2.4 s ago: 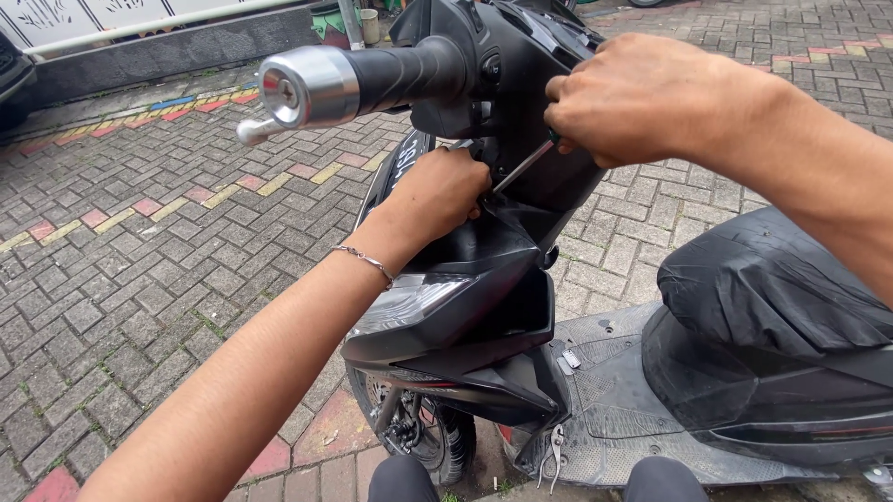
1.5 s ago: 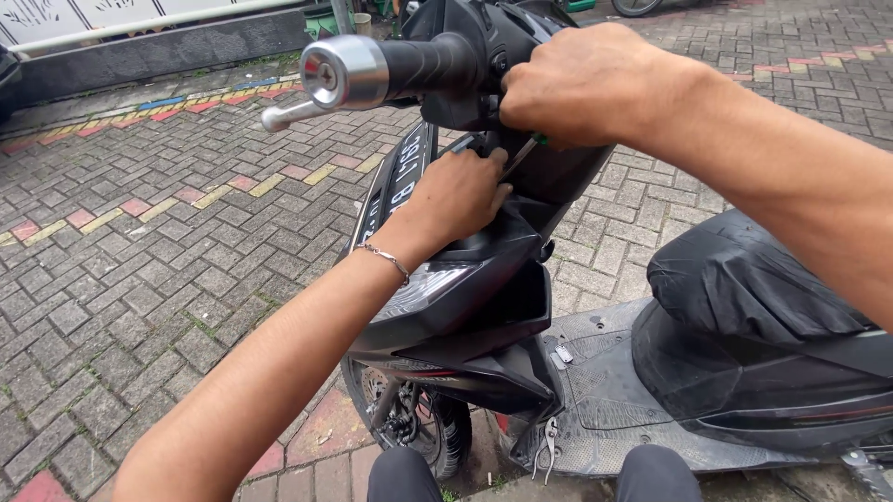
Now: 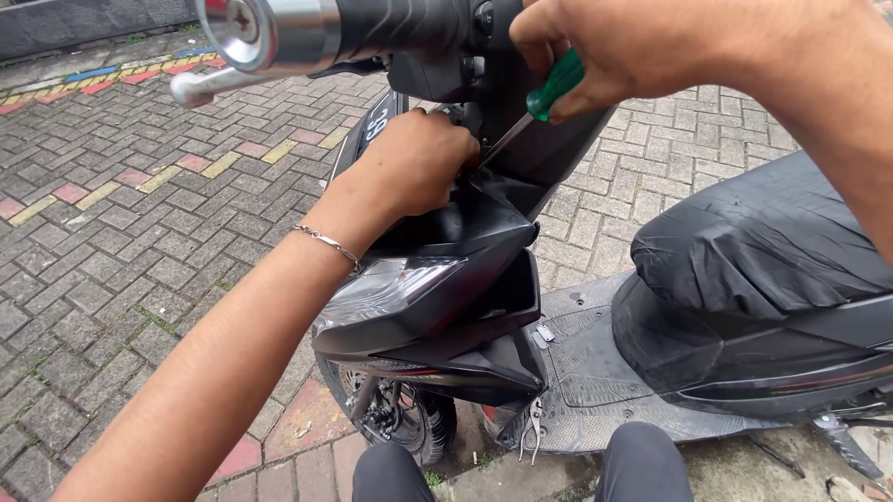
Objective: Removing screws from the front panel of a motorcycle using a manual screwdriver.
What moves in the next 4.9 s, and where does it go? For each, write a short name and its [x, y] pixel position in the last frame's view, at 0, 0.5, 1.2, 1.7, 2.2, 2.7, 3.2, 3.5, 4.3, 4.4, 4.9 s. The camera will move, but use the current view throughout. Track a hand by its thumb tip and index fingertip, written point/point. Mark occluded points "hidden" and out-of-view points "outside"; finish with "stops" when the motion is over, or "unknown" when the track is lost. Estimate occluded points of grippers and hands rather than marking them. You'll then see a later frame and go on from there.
green-handled screwdriver: [537, 106] [542, 89] [547, 89] [634, 175] [631, 478] [644, 449] [633, 447] [632, 447] [618, 443] stops
left hand: [434, 169]/[457, 170] [446, 167]/[460, 170] [455, 166]/[469, 163] [423, 180]/[459, 163] [429, 180]/[455, 167] [437, 177]/[441, 196] [451, 171]/[473, 162] [444, 177]/[449, 187] [577, 210]/[534, 213] [576, 190]/[548, 142] [625, 217]/[593, 171]
right hand: [562, 119]/[553, 75] [555, 114]/[563, 64] [554, 106]/[573, 69] [646, 204]/[661, 169] [645, 481]/[629, 479] [658, 461]/[641, 461] [650, 463]/[635, 455] [649, 460]/[632, 456] [636, 460]/[620, 454] [640, 461]/[623, 451] [636, 459]/[617, 458]

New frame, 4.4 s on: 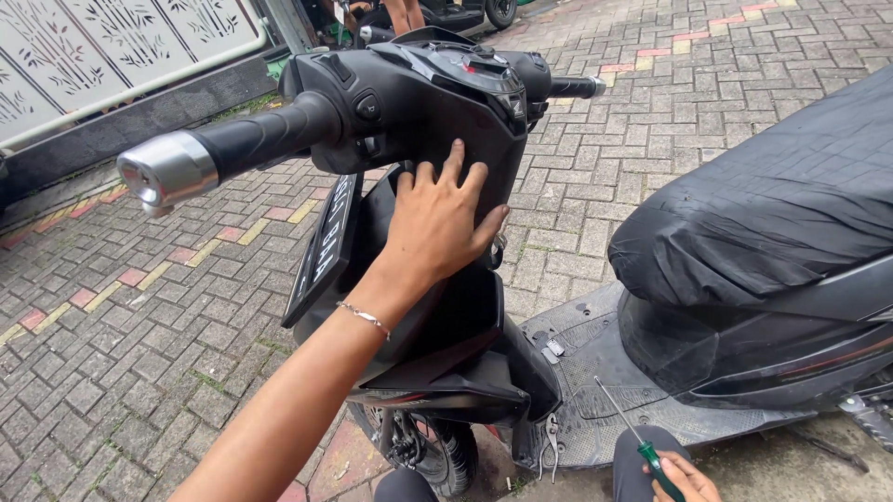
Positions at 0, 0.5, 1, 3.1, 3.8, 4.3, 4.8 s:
green-handled screwdriver: [642, 445] [638, 446] [637, 447] [391, 49] [433, 116] [333, 365] [490, 449]
black scooter handlebar: [430, 100] [430, 100] [430, 100] [357, 101] [340, 122] [340, 122] hidden
left hand: [505, 212]/[476, 176] [554, 228]/[522, 193] [514, 211]/[484, 188] unknown
right hand: [665, 462]/[648, 454] [657, 460]/[639, 461] [654, 459]/[641, 462] [339, 70]/[333, 76] [392, 131]/[391, 143] [299, 486]/[333, 419] outside

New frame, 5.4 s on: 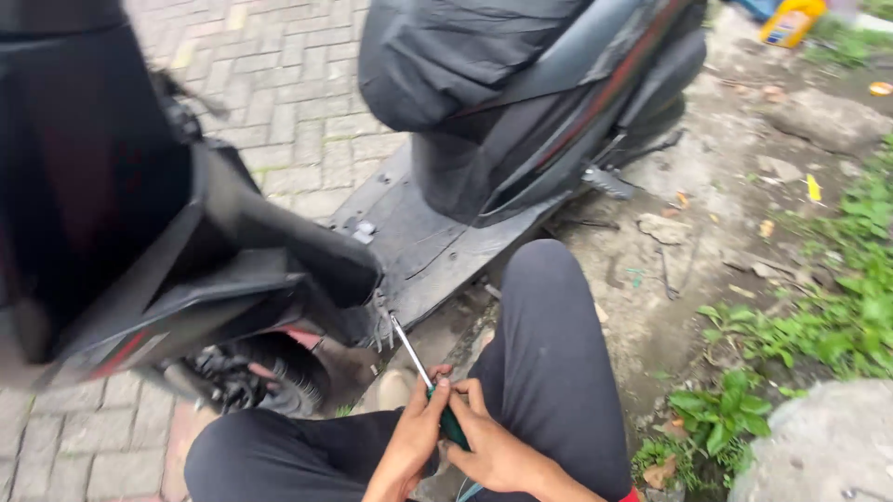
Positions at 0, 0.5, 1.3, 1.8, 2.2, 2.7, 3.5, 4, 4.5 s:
green-handled screwdriver: [430, 388] [491, 282] [551, 291] [534, 312] [540, 312] [547, 333] [752, 178] [579, 63] [720, 291]
left hand: [447, 377]/[453, 367] [510, 296]/[508, 298] [552, 307]/[549, 293] [537, 326]/[530, 319] [540, 324]/[532, 322] [555, 342]/[545, 334] [789, 184]/[768, 184] [631, 74]/[583, 101] [770, 298]/[718, 318]
right hand: [443, 435]/[434, 384] [544, 385]/[541, 357] [669, 320]/[664, 310] [601, 202]/[635, 188] [630, 205]/[638, 197] [611, 229]/[615, 210] outside/[869, 219] outside outside

